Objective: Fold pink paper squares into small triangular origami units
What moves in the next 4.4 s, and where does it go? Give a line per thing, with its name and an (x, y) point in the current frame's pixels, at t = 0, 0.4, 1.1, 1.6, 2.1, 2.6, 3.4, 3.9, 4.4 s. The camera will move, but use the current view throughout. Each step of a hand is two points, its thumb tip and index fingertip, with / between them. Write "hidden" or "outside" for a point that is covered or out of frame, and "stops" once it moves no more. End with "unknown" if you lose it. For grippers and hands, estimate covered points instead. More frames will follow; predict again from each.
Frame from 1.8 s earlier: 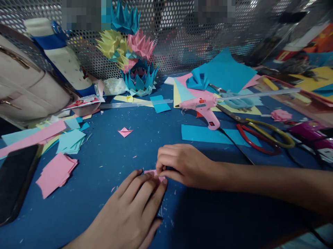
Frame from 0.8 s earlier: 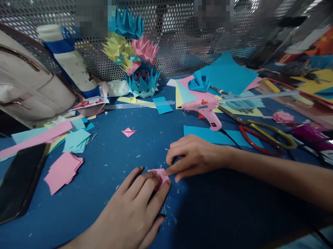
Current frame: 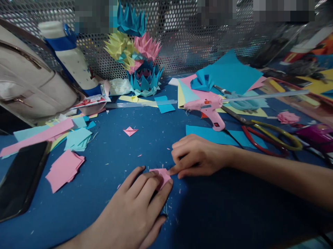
small folded pink paper: (161, 177) (161, 177) (162, 177) (163, 179) (163, 183) (168, 192) (167, 188) (165, 193) (161, 187)
left hand: (169, 214)/(174, 182) (168, 213)/(174, 183) (166, 213)/(172, 186) (165, 213)/(172, 187) (159, 207)/(171, 188) (162, 211)/(172, 191) (143, 185)/(167, 182) (157, 202)/(162, 199) (157, 214)/(168, 200)
right hand: (179, 179)/(172, 175) (179, 184)/(171, 176) (182, 189)/(173, 182) (169, 174)/(161, 170) (166, 173)/(167, 169) (167, 181)/(165, 176) (173, 182)/(170, 187) (170, 201)/(168, 196) (167, 197)/(166, 189)

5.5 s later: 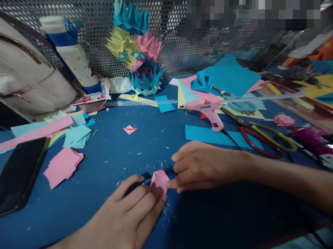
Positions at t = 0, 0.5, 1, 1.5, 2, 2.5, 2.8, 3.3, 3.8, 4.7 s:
left hand: (157, 214)/(171, 196) (157, 217)/(169, 202) (157, 214)/(172, 196) (157, 226)/(166, 194) (156, 218)/(167, 192) (155, 225)/(165, 192) (157, 215)/(159, 189) (153, 219)/(160, 197) (150, 211)/(159, 192) (158, 222)/(158, 192)
right hand: (178, 191)/(173, 188) (169, 180)/(170, 182) (162, 174)/(165, 174) (159, 175)/(161, 176) (160, 175)/(162, 175) (160, 174)/(161, 175) (159, 176)/(161, 176) (159, 175)/(161, 176) (159, 175)/(161, 176) (161, 176)/(160, 175)

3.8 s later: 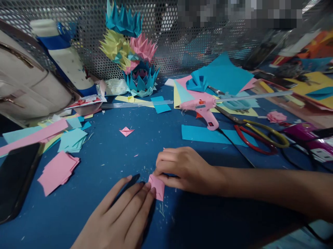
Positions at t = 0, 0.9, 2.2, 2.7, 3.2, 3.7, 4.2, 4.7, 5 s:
left hand: (148, 213)/(157, 193) (155, 223)/(155, 193) (155, 218)/(156, 192) (155, 216)/(156, 191) (151, 213)/(154, 189) (151, 213)/(158, 188) (154, 215)/(160, 184) (155, 214)/(163, 183) (153, 219)/(163, 183)
right hand: (156, 176)/(158, 177) (158, 177)/(157, 176) (160, 176)/(154, 173) (161, 175)/(156, 175) (158, 177)/(162, 175) (155, 184)/(161, 179) (167, 179)/(167, 179) (170, 188)/(168, 182) (169, 186)/(167, 179)

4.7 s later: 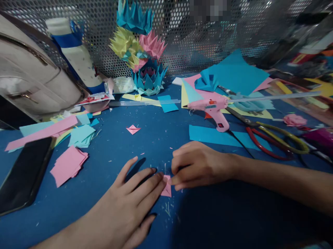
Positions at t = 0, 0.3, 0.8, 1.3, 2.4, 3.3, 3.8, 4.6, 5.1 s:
small folded pink paper: (165, 185) (165, 186) (163, 186) (162, 190) (167, 184) (165, 173) (167, 157) (163, 165) (162, 167)
left hand: (161, 213)/(170, 183) (160, 219)/(170, 184) (158, 177)/(156, 174) (158, 181)/(159, 177) (164, 175)/(166, 178) (172, 165)/(164, 170) (169, 161)/(160, 165) (156, 159)/(151, 167) (157, 161)/(156, 166)
right hand: (177, 189)/(175, 183) (176, 187)/(174, 180) (169, 180)/(170, 178) (167, 185)/(170, 180) (167, 180)/(168, 178) (164, 179)/(169, 174) (166, 167)/(175, 166) (165, 163)/(169, 161) (166, 163)/(169, 162)

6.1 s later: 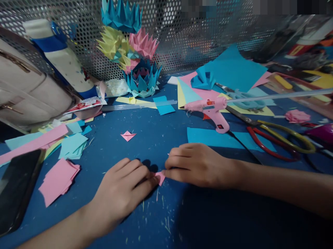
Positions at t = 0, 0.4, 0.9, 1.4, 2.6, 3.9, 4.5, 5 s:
left hand: (155, 180)/(160, 179) (155, 197)/(163, 183) (152, 213)/(165, 192) (156, 213)/(167, 191) (154, 174)/(156, 180) (147, 192)/(159, 180) (144, 201)/(159, 182) (144, 195)/(156, 185)
right hand: (172, 171)/(167, 174) (170, 173)/(170, 174) (178, 166)/(174, 166) (167, 190)/(148, 176) (161, 177)/(163, 175) (166, 173)/(166, 175) stops

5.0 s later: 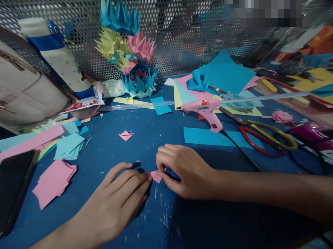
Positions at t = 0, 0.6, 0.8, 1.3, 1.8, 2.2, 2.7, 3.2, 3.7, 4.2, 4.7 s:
small folded pink paper: (157, 176) (157, 176) (157, 176) (157, 176) (157, 176) (157, 175) (159, 177) (162, 178) (159, 175) (160, 174) (164, 176)
left hand: (143, 192)/(155, 182) (140, 190)/(155, 178) (141, 195)/(155, 179) (143, 199)/(153, 180) (143, 196)/(156, 178) (146, 194)/(156, 178) (147, 192)/(159, 177) (146, 196)/(163, 180) (144, 191)/(156, 181) (146, 188)/(156, 179) (160, 183)/(159, 177)
right hand: (162, 172)/(164, 172) (161, 172)/(164, 172) (161, 173)/(164, 173) (162, 173)/(164, 173) (161, 170)/(162, 171) (165, 176)/(165, 178) (163, 186)/(171, 183) (170, 186)/(173, 178) (165, 186)/(170, 178) (168, 184)/(169, 181) (172, 152)/(167, 162)

